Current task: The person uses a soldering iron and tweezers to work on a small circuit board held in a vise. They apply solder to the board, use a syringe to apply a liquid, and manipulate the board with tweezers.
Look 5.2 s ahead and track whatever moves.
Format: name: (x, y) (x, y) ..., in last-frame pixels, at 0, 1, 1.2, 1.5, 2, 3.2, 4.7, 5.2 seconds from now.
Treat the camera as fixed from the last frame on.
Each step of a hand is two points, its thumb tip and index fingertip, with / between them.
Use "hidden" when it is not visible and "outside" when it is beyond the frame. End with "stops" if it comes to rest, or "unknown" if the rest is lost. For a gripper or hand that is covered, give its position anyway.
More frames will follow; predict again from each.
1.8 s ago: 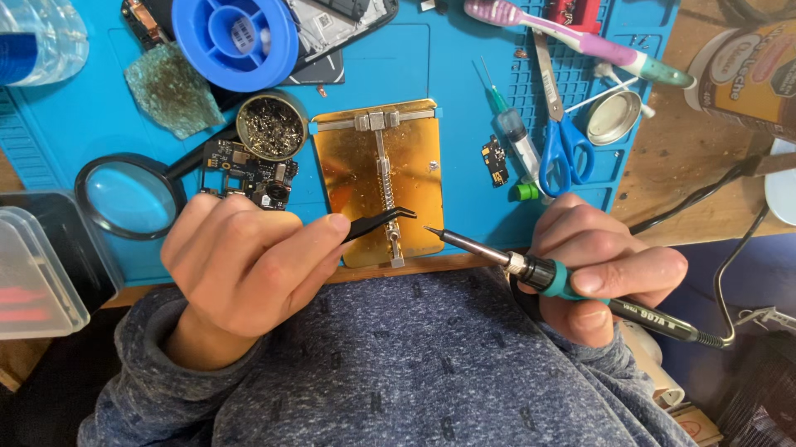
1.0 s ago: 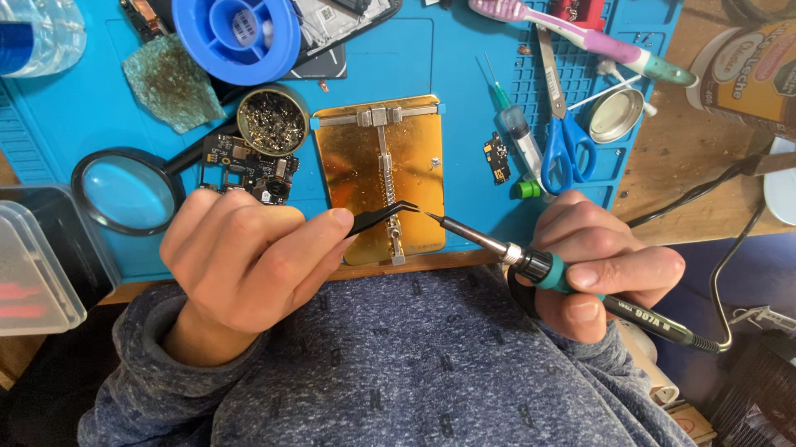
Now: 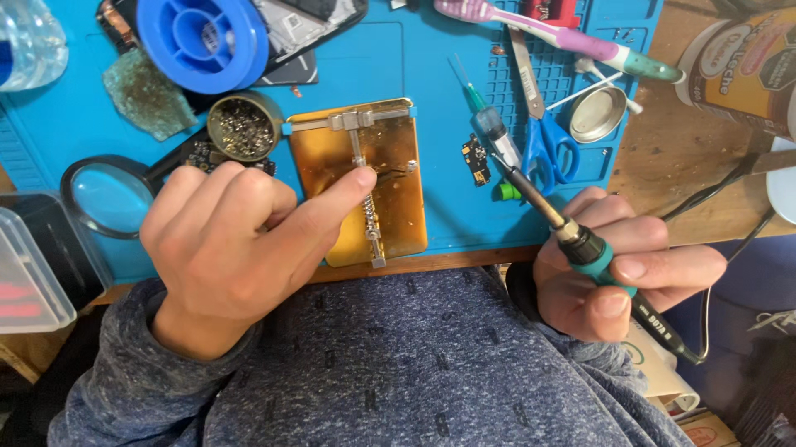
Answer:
black curved tweezers: (376, 174) (388, 172) (389, 171) (392, 168) (394, 172) (396, 176) (387, 171) (398, 171)
left hand: (332, 185)/(370, 175) (360, 192)/(377, 178) (359, 185)/(381, 180) (354, 178)/(381, 175) (367, 184)/(382, 173) (377, 180)/(389, 166) (351, 152)/(367, 178) (381, 165)/(361, 179)

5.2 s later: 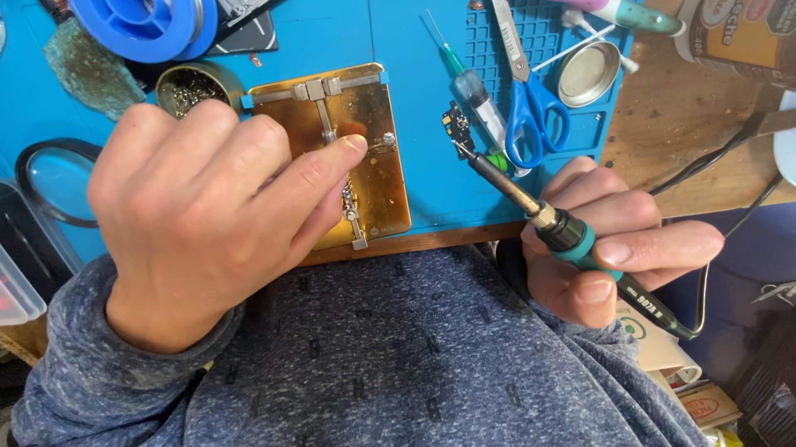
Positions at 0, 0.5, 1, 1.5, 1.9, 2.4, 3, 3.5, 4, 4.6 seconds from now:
black curved tweezers: (369, 148) (371, 174) (361, 166) (366, 158) (344, 154) (365, 151) (364, 165) (367, 161) (375, 191) hidden
left hand: (349, 142)/(329, 158) (337, 170)/(349, 177) (328, 161)/(343, 165) (334, 146)/(338, 164) (305, 142)/(330, 145) (339, 138)/(339, 155) (324, 149)/(345, 171) (322, 141)/(345, 165) (353, 187)/(348, 185) (329, 187)/(335, 183)

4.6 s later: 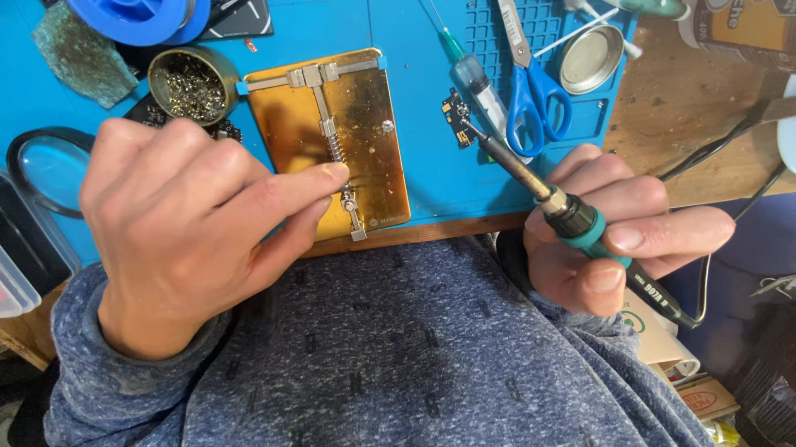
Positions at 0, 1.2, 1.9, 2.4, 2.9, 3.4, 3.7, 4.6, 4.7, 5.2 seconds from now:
soldering iron with teal grip: (583, 227) (586, 194) (621, 228) (643, 230) (641, 210) (459, 242) (466, 222) (521, 211) stops
black curved tweezers: hidden (310, 161) hidden hidden hidden (297, 168) (293, 170) (276, 176) stops
small black circuit board: (459, 119) (459, 119) (459, 119) (439, 143) (415, 171) (365, 238) (373, 243) (399, 250) (399, 253) (401, 262)
left hand: (327, 175)/(334, 171) (315, 147)/(289, 154) (392, 77)/(405, 140) (424, 85)/(420, 161) (394, 133)/(365, 180) (330, 253)/(315, 216) (329, 270)/(318, 220) (344, 278)/(354, 235) (345, 280)/(353, 238) (343, 290)/(344, 242)
right hand: (610, 278)/(631, 245) (604, 245)/(623, 210) (643, 284)/(665, 245) (673, 298)/(659, 258) (647, 292)/(686, 242) (381, 265)/(423, 291) (386, 264)/(434, 277) (411, 261)/(498, 270) (411, 266)/(502, 270) (410, 270)/(509, 270)

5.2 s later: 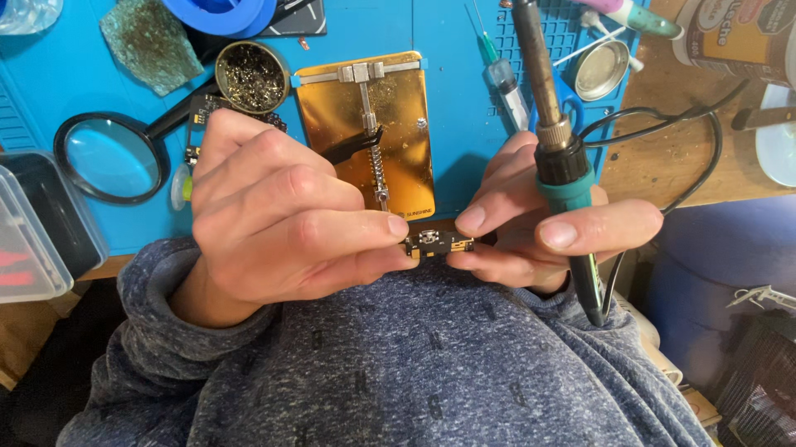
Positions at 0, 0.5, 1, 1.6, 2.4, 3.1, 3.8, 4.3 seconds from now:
soldering iron with teal grip: (567, 186) (571, 183) (575, 182) (578, 182) (542, 146) (562, 171) (594, 163) (640, 134)
small black circuit board: (439, 243) (440, 243) (437, 248) (439, 247) (441, 230) (430, 246) (453, 225) (490, 183)
left hand: (405, 257)/(402, 214) (411, 261)/(398, 228) (409, 267)/(392, 234) (406, 260)/(399, 226) (414, 234)/(416, 217) (410, 270)/(411, 221) (402, 239)/(390, 198) (296, 133)/(323, 142)
right hand: (450, 249)/(560, 235) (465, 245)/(567, 234) (466, 251)/(570, 230) (464, 254)/(575, 229) (475, 229)/(546, 186) (461, 258)/(555, 223) (476, 234)/(579, 210) (512, 194)/(621, 183)

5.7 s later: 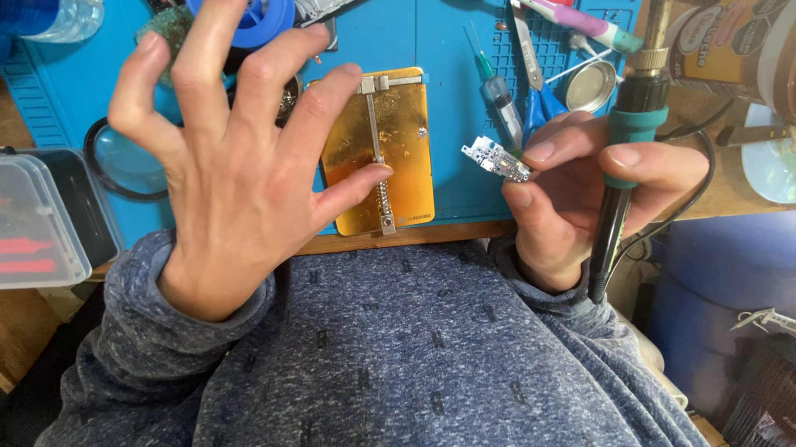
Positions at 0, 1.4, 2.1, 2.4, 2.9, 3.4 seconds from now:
soldering iron with teal grip: (637, 124) (585, 120) (597, 126) (599, 129) stops
small black circuit board: (498, 160) (462, 166) (468, 172) (469, 175) (470, 182) (472, 183)
left hand: (404, 152)/(335, 78) (383, 152)/(355, 187) (384, 139)/(361, 163) (384, 163)/(369, 196) (396, 173)/(366, 199) (378, 160)/(367, 197)
right hand: (520, 181)/(618, 166) (491, 174)/(571, 157) (498, 183)/(580, 163) (500, 187)/(583, 164) (500, 192)/(587, 170) (502, 192)/(586, 173)

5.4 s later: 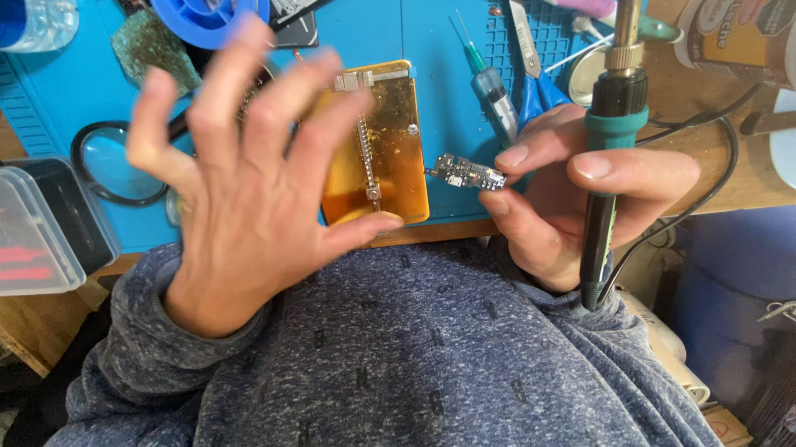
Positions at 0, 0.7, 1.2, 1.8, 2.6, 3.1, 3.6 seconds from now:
soldering iron with teal grip: (614, 128) (530, 120) (466, 87) (420, 99) (426, 81) (424, 74) (418, 67)
small black circuit board: (468, 173) (412, 152) (365, 150) (346, 114) (356, 123) stops
gold circuit board vise: (366, 147) (357, 155) (342, 163) (351, 156) (359, 155) stops
left hand: (401, 213)/(353, 109) (388, 195)/(349, 123) (348, 118)/(329, 126) (308, 82)/(309, 118) (325, 98)/(309, 126) (327, 106)/(312, 124) (348, 105)/(317, 120)
right hand: (497, 192)/(593, 171) (436, 173)/(493, 160) (390, 165)/(433, 136) (383, 125)/(375, 121) (383, 110)/(382, 105) (382, 108)/(382, 99) (371, 120)/(381, 97)

